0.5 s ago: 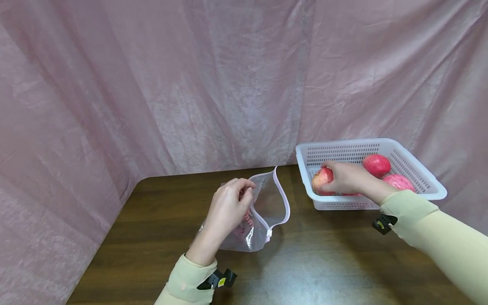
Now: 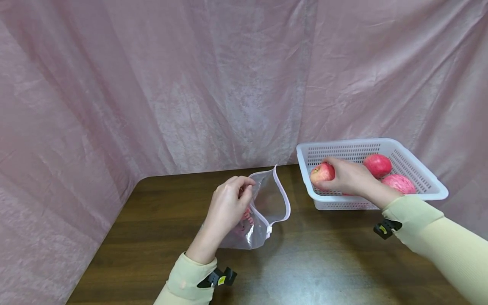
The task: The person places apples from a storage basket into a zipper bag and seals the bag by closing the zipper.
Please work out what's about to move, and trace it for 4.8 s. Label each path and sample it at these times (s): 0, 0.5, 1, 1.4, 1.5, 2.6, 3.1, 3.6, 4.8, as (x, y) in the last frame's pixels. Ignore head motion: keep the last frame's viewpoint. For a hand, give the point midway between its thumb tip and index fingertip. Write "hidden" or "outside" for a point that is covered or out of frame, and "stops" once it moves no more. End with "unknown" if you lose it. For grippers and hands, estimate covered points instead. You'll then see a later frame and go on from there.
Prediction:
red and yellow apple: (323, 175) (326, 172) (321, 171) (317, 172) (314, 174) (285, 187) (273, 191) (269, 193) (252, 216)
right hand: (316, 174) (319, 169) (314, 169) (312, 169) (310, 171) (280, 186) (268, 190) (263, 192) (254, 200)

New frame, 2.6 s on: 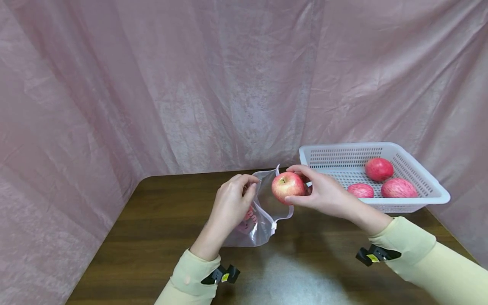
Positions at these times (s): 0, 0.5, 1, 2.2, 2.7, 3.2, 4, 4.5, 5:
red and yellow apple: (288, 187) (277, 191) (273, 193) (255, 215) stops
right hand: (284, 186) (272, 189) (267, 191) (257, 199) (264, 198) (275, 199) (294, 199) (308, 192) (319, 185)

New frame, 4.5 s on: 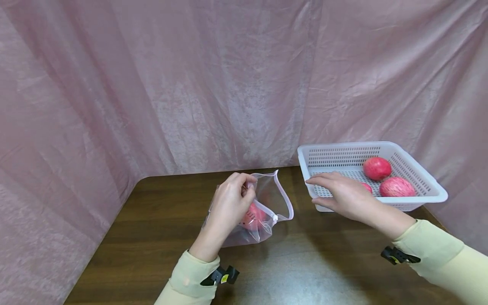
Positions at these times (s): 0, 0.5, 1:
right hand: (307, 192) (318, 185) (335, 180)

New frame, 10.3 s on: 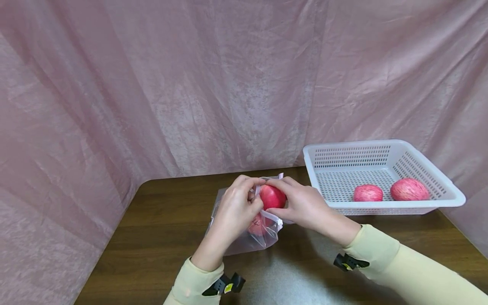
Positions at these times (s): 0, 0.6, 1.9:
deep red apple: (272, 198) (260, 201) (261, 207)
right hand: (264, 197) (261, 199) (284, 202)

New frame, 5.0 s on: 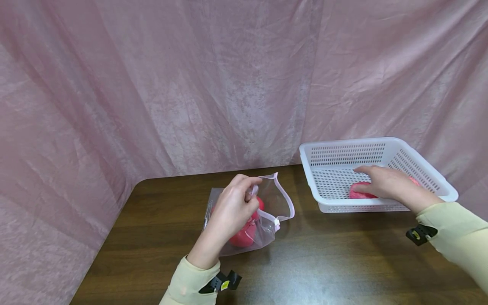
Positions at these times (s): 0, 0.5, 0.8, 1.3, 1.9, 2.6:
pink streaked apple: (361, 192) (361, 192) (361, 190) (360, 190) (359, 189) (354, 181)
right hand: (351, 179) (352, 186) (355, 189) (352, 189) (351, 188) (345, 179)

